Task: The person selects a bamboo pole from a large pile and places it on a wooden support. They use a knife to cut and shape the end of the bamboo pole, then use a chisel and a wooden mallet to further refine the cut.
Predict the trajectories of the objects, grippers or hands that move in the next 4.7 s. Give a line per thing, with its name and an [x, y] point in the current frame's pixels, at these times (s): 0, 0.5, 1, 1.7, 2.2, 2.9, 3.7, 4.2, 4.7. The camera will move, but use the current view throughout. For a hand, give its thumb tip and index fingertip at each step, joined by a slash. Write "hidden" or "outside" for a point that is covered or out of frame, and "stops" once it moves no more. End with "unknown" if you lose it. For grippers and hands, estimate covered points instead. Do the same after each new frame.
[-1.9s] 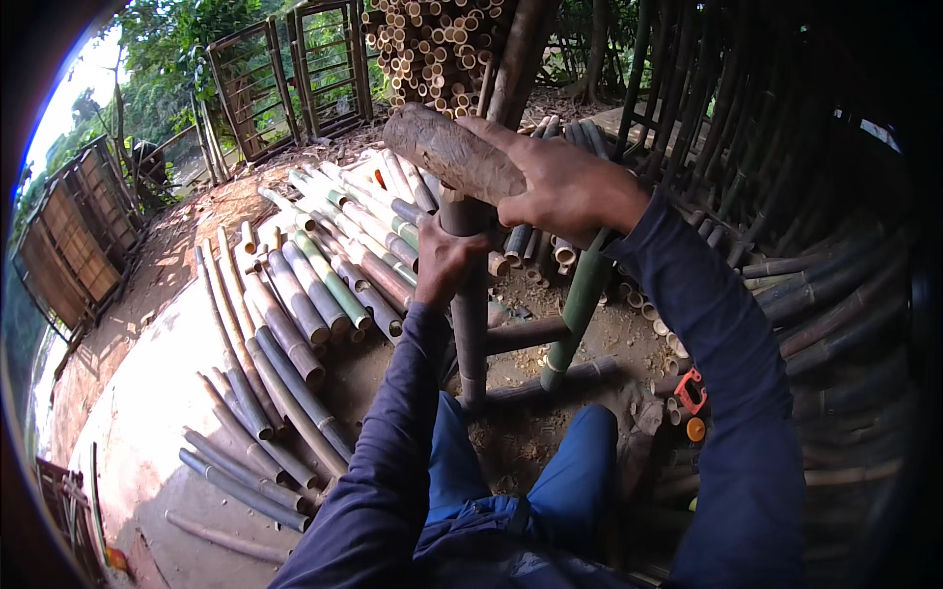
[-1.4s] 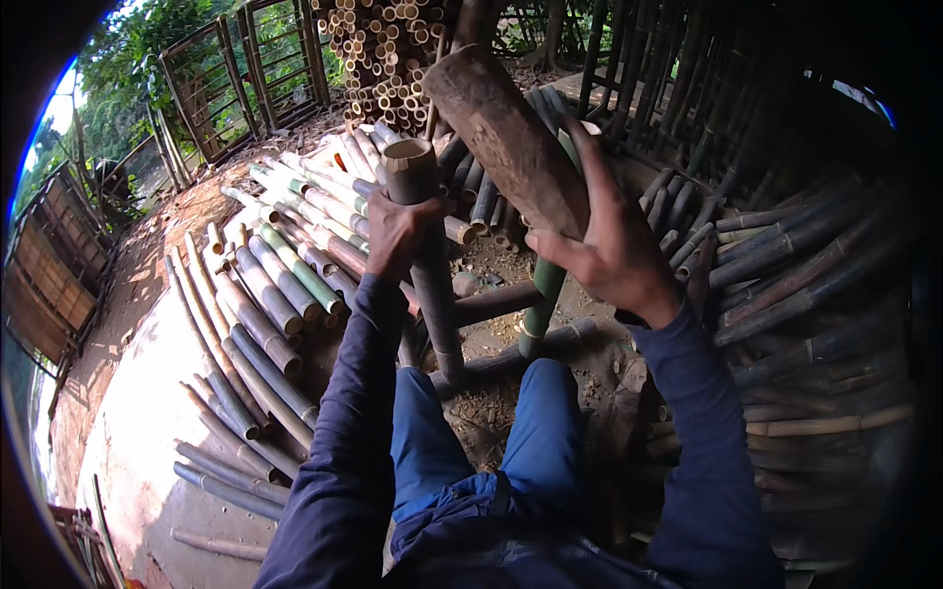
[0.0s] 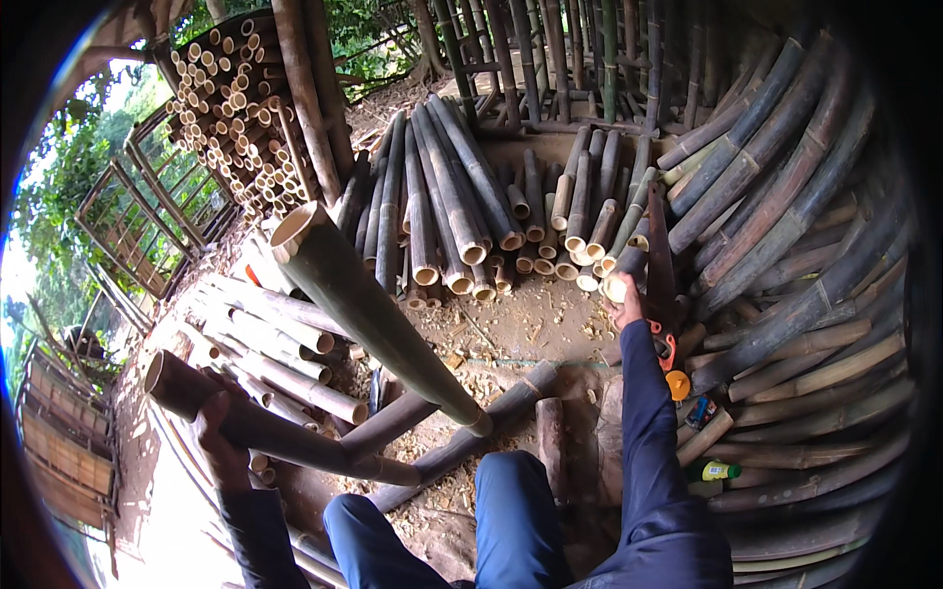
dark bamboo pole with cut holes: [628, 268] [563, 192] [360, 81] [229, 240] [245, 302] [216, 270] [169, 245] [260, 206] [265, 215]
left hand: [219, 398]/[215, 368] [237, 395]/[232, 376] [158, 348]/[180, 304] [167, 309]/[179, 301] [172, 251]/[166, 196] [120, 217]/[126, 214] [124, 295]/[120, 276] [144, 329]/[135, 295] [126, 324]/[132, 301]
right hand: [622, 271]/[612, 274] [597, 254]/[565, 257] [624, 299]/[501, 257] [153, 171]/[188, 132] [159, 215]/[193, 163] [237, 308]/[233, 218] [247, 228]/[203, 160] [480, 79]/[492, 108] [490, 96]/[462, 145]

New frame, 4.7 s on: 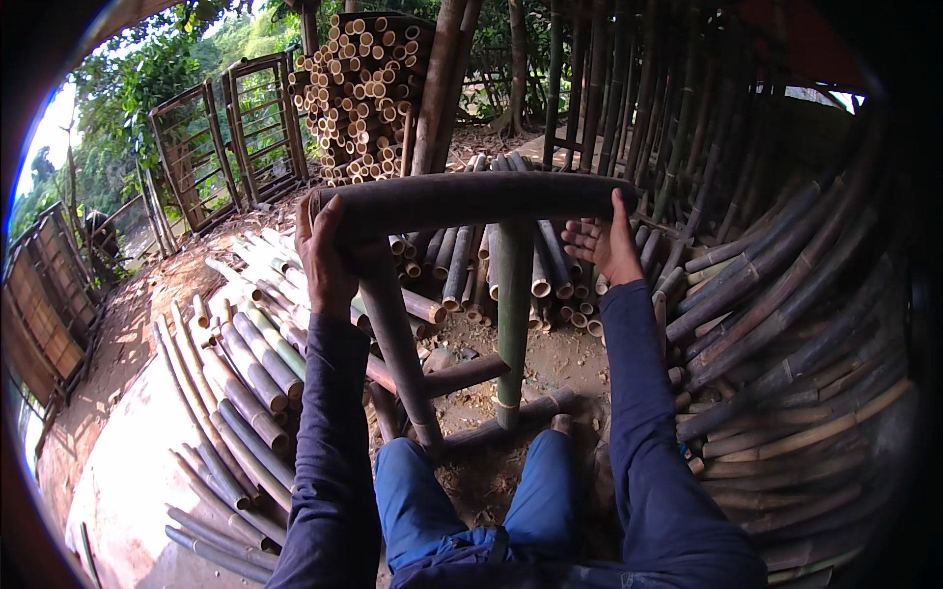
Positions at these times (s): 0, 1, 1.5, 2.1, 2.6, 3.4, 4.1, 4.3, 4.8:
dark bamboo pole with cut holes: [474, 199] [455, 193] [458, 201] [459, 207] [482, 204] [472, 207] [467, 213] stops
left hand: [332, 202]/[333, 190] [340, 191]/[345, 186] [340, 201]/[346, 200] [342, 228]/[348, 221] [344, 231]/[351, 224] [315, 233]/[331, 227] [322, 123]/[309, 134] [353, 200]/[345, 203] [352, 197]/[343, 201]
right hand: [609, 193]/[580, 215] [462, 269]/[440, 282] [396, 298]/[387, 294] [413, 194]/[426, 210] [362, 169]/[387, 178] [522, 34]/[530, 68] [475, 181]/[496, 174] [471, 174]/[485, 177] [477, 177]/[494, 181]

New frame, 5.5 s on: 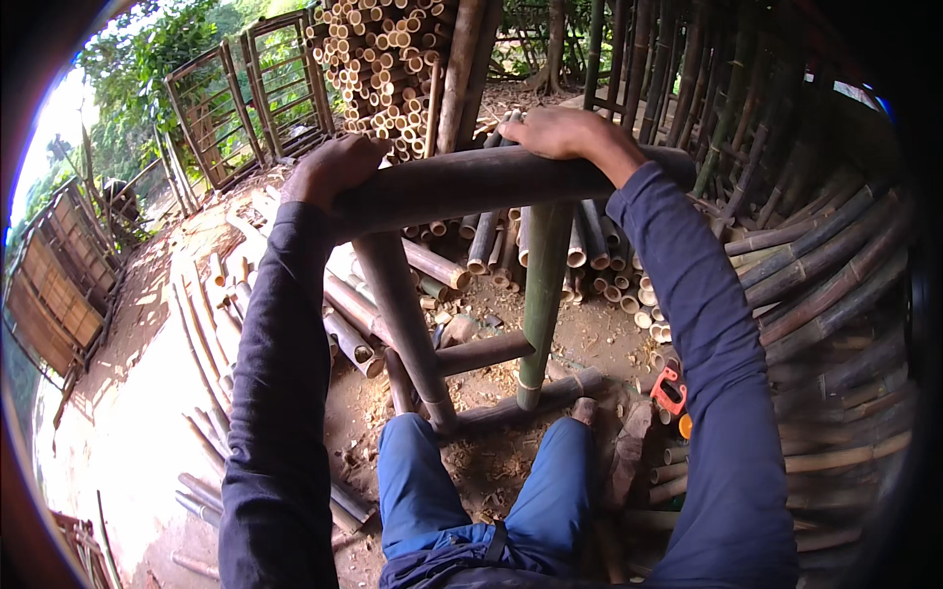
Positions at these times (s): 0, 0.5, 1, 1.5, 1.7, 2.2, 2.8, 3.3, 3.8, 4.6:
bamboo frame with green and dark poles: [480, 353] [480, 353] [477, 360] [491, 284] [491, 265] [441, 344] [440, 379] [431, 352] [417, 351] [451, 331]
dark bamboo pole with cut holes: [501, 180] [513, 178] [517, 176] [694, 118] [697, 222] [590, 332] [592, 340] [519, 292] [572, 296] [592, 321]
left hand: [378, 148]/[370, 157] [387, 139]/[370, 167] [320, 102]/[342, 103] [291, 353]/[285, 348] [225, 282]/[208, 270] [235, 269]/[218, 248] [219, 354]/[211, 360] [171, 400]/[169, 402] [202, 346]/[197, 351] [250, 342]/[255, 332]
right hand: [499, 113]/[525, 125] [496, 124]/[513, 134] [476, 368]/[469, 342] [471, 303]/[472, 271] [477, 278]/[480, 243] [425, 345]/[439, 323] [643, 279]/[649, 293] [658, 309]/[659, 314] [631, 293]/[637, 299] [581, 239]/[596, 240]

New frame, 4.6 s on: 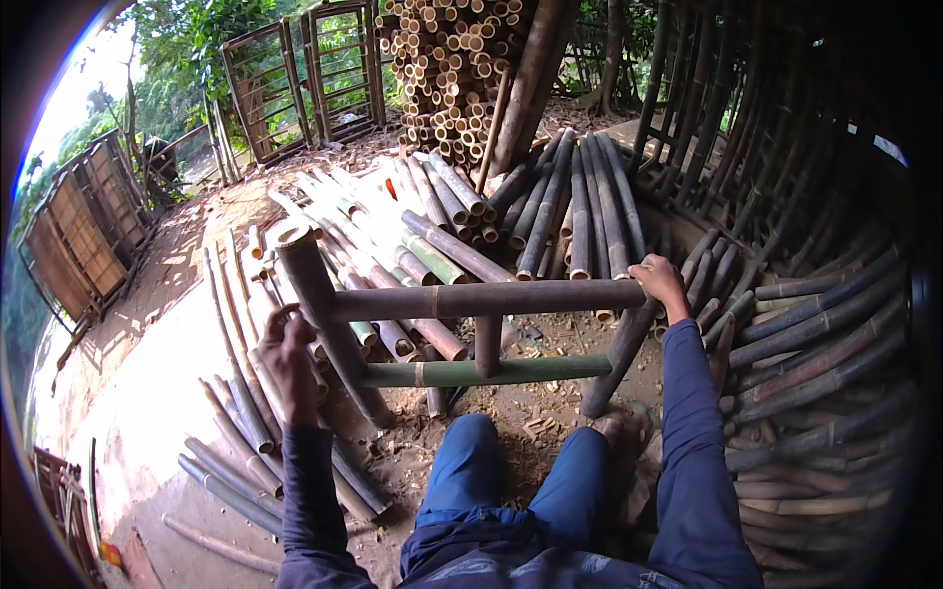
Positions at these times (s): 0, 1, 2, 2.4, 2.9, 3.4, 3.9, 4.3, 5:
bamboo frame with green and dark poles: [488, 339] [512, 367] [486, 334] [538, 313] [625, 316] [661, 323] [668, 300] [659, 291] [745, 150]
dark bamboo pole with cut holes: [623, 346] [621, 368] [670, 389] [650, 420] [673, 411] [676, 415] [662, 407] [660, 403] [795, 280]
left hand: [295, 321]/[300, 312] [473, 400]/[446, 374] [519, 332]/[512, 320] [583, 321]/[586, 304] [663, 347]/[675, 318] [668, 352]/[680, 298] [531, 397]/[527, 361] [529, 369]/[524, 359] [572, 359]/[560, 346]
right hand: [624, 267]/[636, 270] [632, 320]/[650, 318] [651, 385]/[653, 295] [617, 335]/[640, 221] [656, 298]/[670, 251] [691, 296]/[703, 259] [698, 266]/[703, 239] [683, 255]/[688, 238] [745, 102]/[740, 94]

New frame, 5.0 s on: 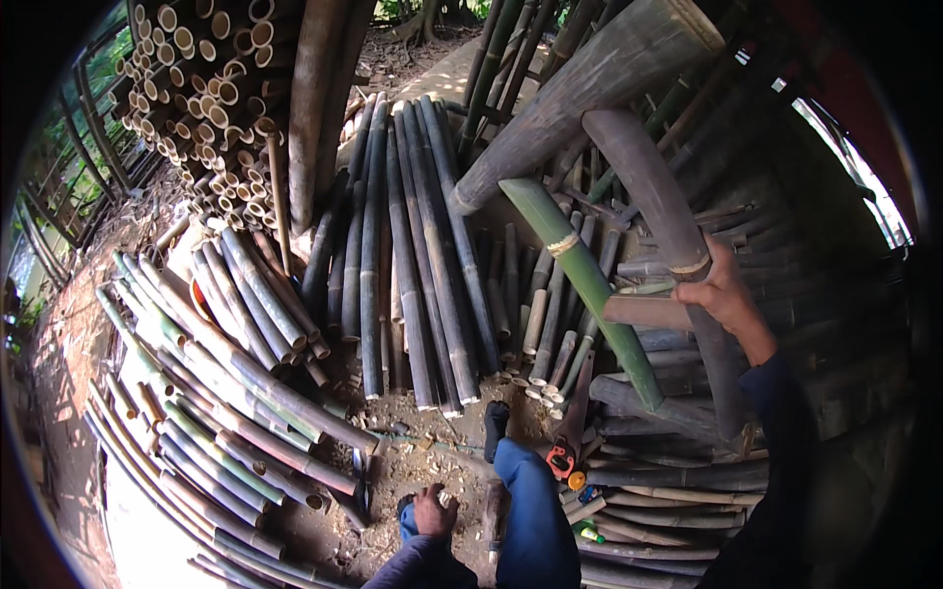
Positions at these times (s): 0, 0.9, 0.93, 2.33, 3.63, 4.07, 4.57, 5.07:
bamboo frame with green and dark poles: [648, 312] [576, 206] [576, 208] [561, 179] [561, 179] [564, 182] [561, 188] [601, 164]
dark bamboo pole with cut holes: [666, 412] [647, 240] [647, 242] [611, 208] [611, 208] [617, 207] [623, 208] [683, 210]
left hand: [454, 501]/[441, 486] [574, 442]/[560, 436] [575, 441]/[561, 436] [574, 448]/[559, 441] [541, 320]/[519, 300] [553, 302]/[534, 287] [560, 286]/[541, 277] [552, 300]/[538, 288]
right hand: [679, 291]/[677, 246] [577, 203]/[577, 184] [576, 205]/[577, 186] [540, 398]/[539, 394] [606, 308]/[608, 303] [560, 177]/[559, 160] [556, 182]/[550, 169] [603, 162]/[599, 145]

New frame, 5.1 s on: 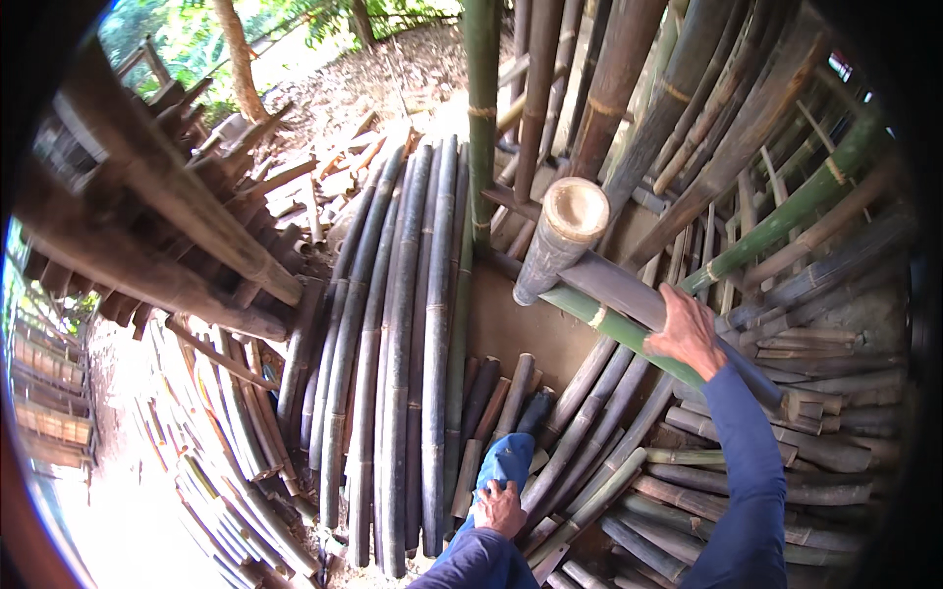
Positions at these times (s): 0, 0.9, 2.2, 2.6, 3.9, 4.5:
bamboo frame with green and dark poles: [656, 336] outside [180, 414] [190, 400] [202, 355] [192, 363]
dark bamboo pole with cut holes: [766, 405] outside [259, 467] [268, 457] [303, 400] [300, 399]
left hand: [517, 512]/[508, 489] outside outside outside outside outside
right hand: [660, 335]/[664, 296] [524, 587]/[554, 500] [159, 393]/[147, 365] [167, 380]/[157, 354] [242, 378]/[243, 347] [250, 398]/[249, 370]

